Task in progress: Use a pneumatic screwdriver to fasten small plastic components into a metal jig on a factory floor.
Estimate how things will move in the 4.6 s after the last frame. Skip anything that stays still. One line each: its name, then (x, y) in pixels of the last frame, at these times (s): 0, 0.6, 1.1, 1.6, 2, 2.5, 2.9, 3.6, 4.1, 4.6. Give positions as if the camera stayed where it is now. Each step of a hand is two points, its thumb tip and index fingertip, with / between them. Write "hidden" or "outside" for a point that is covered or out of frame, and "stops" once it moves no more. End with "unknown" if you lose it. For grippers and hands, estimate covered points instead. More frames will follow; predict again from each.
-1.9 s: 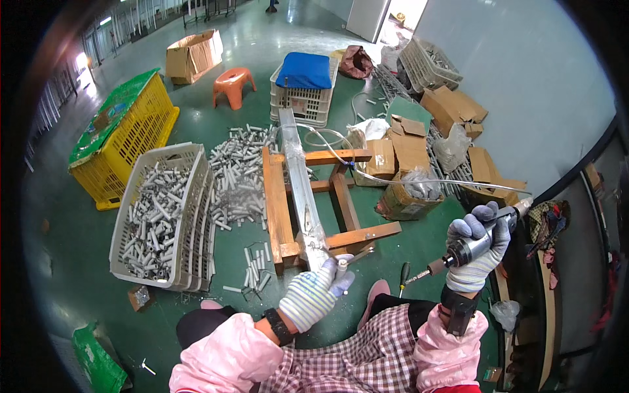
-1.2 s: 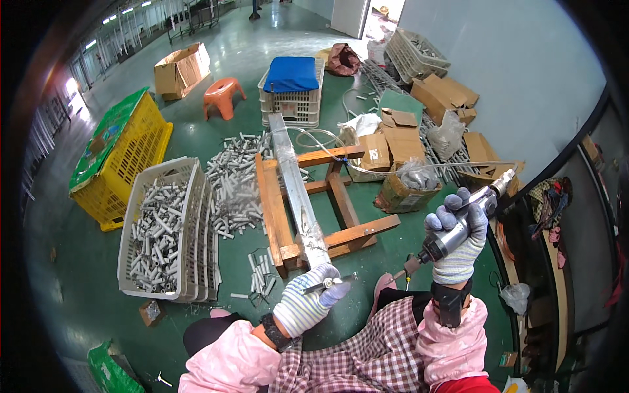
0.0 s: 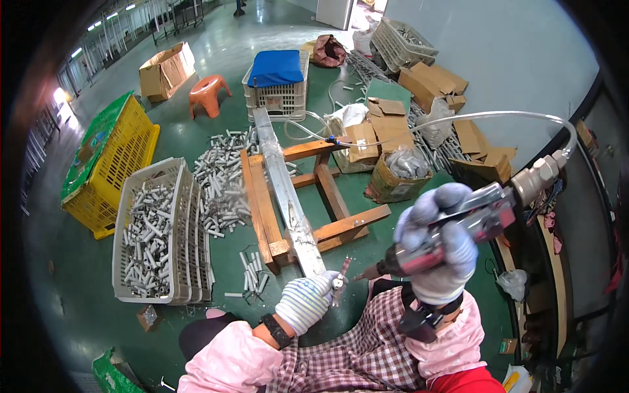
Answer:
pneumatic screwdriver with air hose: (454, 229) (421, 237) (410, 245) (400, 251) (400, 249) (391, 256) (400, 262) (444, 219) (439, 218) (423, 218)
small grey tube part with metal prongs: (338, 282) (340, 283) (342, 283) (341, 284) (342, 283) (342, 284) (341, 285) (332, 286) (328, 281) (301, 273)
left hand: (333, 285)/(336, 279) (331, 288)/(336, 276) (333, 288)/(337, 278) (335, 290)/(339, 280) (335, 291)/(337, 282) (340, 292)/(338, 283) (343, 291)/(339, 284) (342, 297)/(343, 292) (340, 296)/(350, 285) (289, 255)/(303, 260)
right hand: (454, 231)/(445, 189) (386, 252)/(391, 212) (342, 270)/(347, 228) (332, 283)/(340, 244) (342, 272)/(355, 228) (333, 283)/(342, 238) (344, 279)/(357, 238) (453, 207)/(444, 192) (449, 196)/(441, 187) (435, 196)/(424, 190)

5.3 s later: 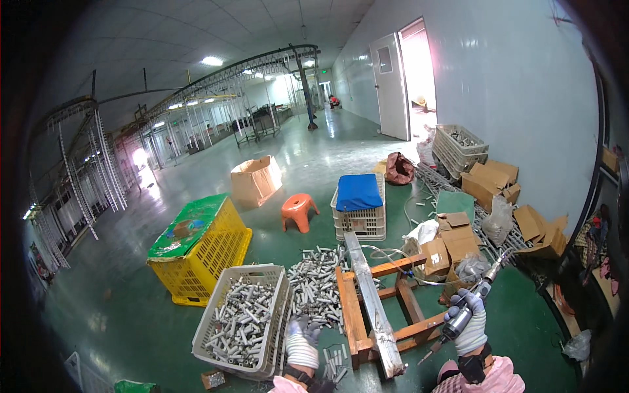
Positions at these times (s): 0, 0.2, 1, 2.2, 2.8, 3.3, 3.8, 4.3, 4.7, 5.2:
pneumatic screwdriver with air hose: (468, 309) (466, 312) (460, 317) (460, 318) (466, 315) (468, 312) (468, 307) (461, 310) (455, 314) (451, 318)
small grey tube part with metal prongs: (310, 380) (310, 380) (310, 380) (300, 363) (380, 353) (404, 362) stops
left hand: (291, 321)/(298, 318) (327, 332)/(332, 330) (336, 389)/(329, 390) (301, 372)/(299, 372) (393, 356)/(394, 352) (412, 367)/(411, 362) (411, 368)/(407, 361) (412, 366)/(409, 362) (411, 367)/(405, 365) (408, 369)/(404, 365)
right hand: (472, 293)/(465, 291) (470, 295)/(464, 293) (471, 290)/(460, 290) (469, 293)/(458, 292) (475, 293)/(469, 291) (479, 287)/(470, 285) (467, 304)/(464, 283) (451, 311)/(455, 292) (432, 323)/(442, 300) (425, 326)/(437, 308)

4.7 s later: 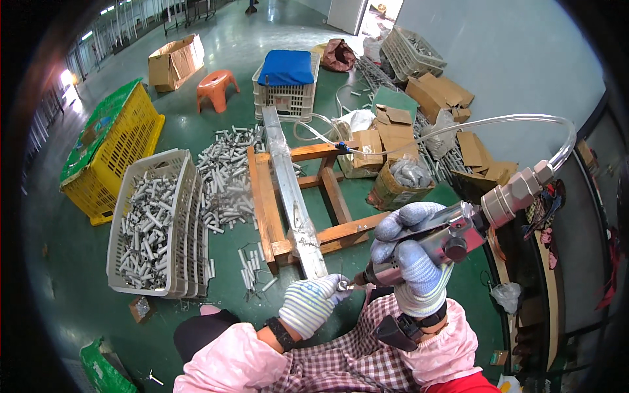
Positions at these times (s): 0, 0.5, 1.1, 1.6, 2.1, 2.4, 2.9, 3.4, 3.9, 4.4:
pneumatic screwdriver with air hose: (435, 239) (427, 244) (428, 253) (435, 257) (431, 255) (427, 261) (427, 277) (422, 300) (428, 283) (418, 281)
right hand: (400, 250)/(411, 210) (385, 252)/(401, 221) (383, 264)/(400, 230) (396, 256)/(415, 216) (391, 260)/(416, 206) (387, 266)/(416, 214) (391, 293)/(415, 242) (369, 312)/(393, 270) (390, 298)/(414, 249) (370, 292)/(389, 265)

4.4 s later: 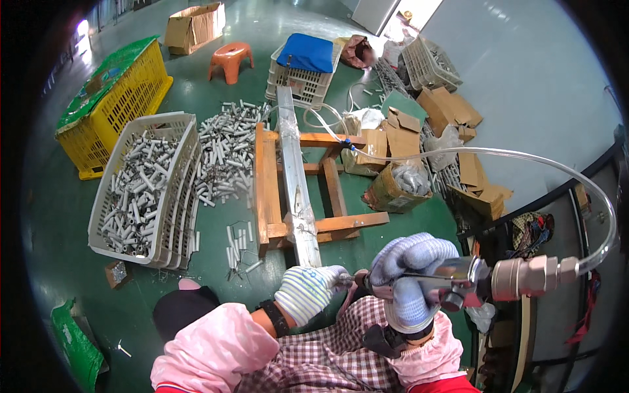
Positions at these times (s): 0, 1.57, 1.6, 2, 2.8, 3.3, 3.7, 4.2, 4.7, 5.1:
pneumatic screwdriver with air hose: (440, 280) (437, 263) (435, 263) (440, 264) (463, 258) (454, 231) (452, 235) (438, 234) (436, 233) (428, 232)
small grey tube part with metal prongs: (345, 279) (346, 279) (346, 278) (346, 277) (346, 277) (341, 276) (313, 239) hidden hidden hidden
left hand: (342, 283)/(339, 278) (342, 283)/(342, 277) (343, 284)/(343, 278) (342, 282)/(342, 275) (344, 284)/(342, 271) (339, 280)/(349, 267) (328, 240)/(328, 240) (189, 181)/(200, 183) (245, 277)/(235, 274) (228, 267)/(225, 254)
right hand: (393, 286)/(414, 262) (384, 273)/(403, 243) (378, 272)/(398, 246) (395, 280)/(409, 243) (454, 267)/(449, 222) (469, 222)/(461, 202) (471, 221)/(459, 204) (457, 215)/(445, 201) (459, 214)/(443, 198) (449, 210)/(433, 198)

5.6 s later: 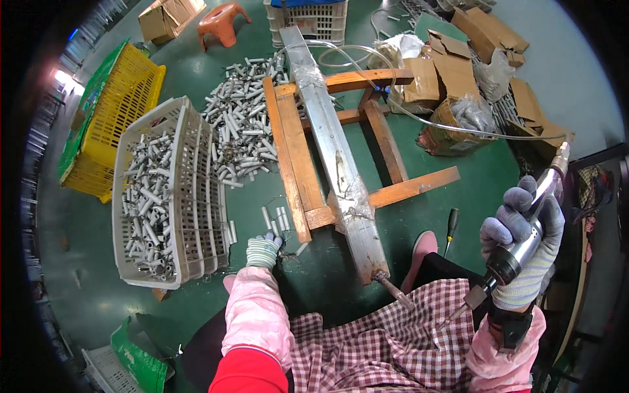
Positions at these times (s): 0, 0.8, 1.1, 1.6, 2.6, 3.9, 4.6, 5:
pneumatic screwdriver with air hose: (523, 239) (535, 247) (534, 248) (536, 241) (585, 347) (574, 358) (541, 380) (563, 360)
small grey tube part with metal prongs: (276, 239) (399, 306) (414, 308) (432, 310) (415, 303) stops
left hand: (274, 247)/(276, 242) (391, 281)/(388, 266) (415, 292)/(420, 290) (421, 299)/(421, 283) (399, 295)/(403, 279) (404, 296)/(402, 284) (405, 300)/(407, 290) (409, 297)/(405, 284)
right hand: (553, 198)/(530, 176) (569, 214)/(553, 195) (568, 214)/(553, 194) (569, 210)/(554, 190) (569, 367)/(599, 293) (536, 392)/(569, 303) outside/(483, 378) outside/(553, 310)

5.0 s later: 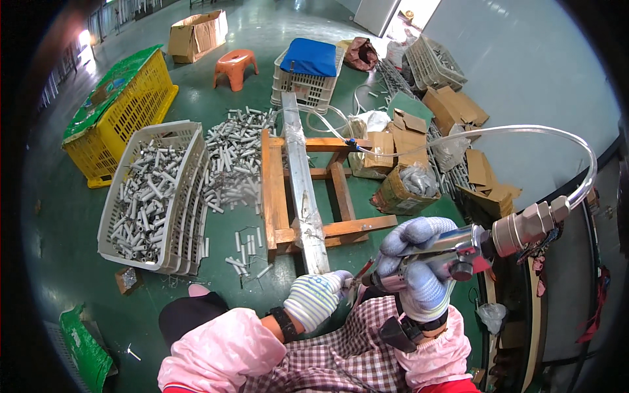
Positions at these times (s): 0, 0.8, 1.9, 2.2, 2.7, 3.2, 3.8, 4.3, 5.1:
pneumatic screwdriver with air hose: (442, 256) (477, 237) (440, 242) (432, 237) (423, 240) (431, 239) (430, 241) (457, 238) (461, 247)
small grey tube part with metal prongs: hidden hidden hidden hidden hidden (219, 244) (315, 261) (340, 281) (346, 282)
left hand: (348, 287)/(345, 280) (359, 286)/(356, 270) (252, 243)/(247, 241) (244, 282)/(236, 281) (234, 269)/(236, 262) (224, 246)/(224, 241) (339, 277)/(340, 264) (341, 289)/(340, 282) (350, 288)/(340, 281)
right hand: (410, 273)/(417, 228) (503, 225)/(490, 200) (463, 217)/(451, 205) (456, 207)/(442, 199) (446, 207)/(429, 199) (453, 211)/(437, 203) (454, 214)/(441, 207) (481, 219)/(469, 203) (463, 241)/(457, 213)

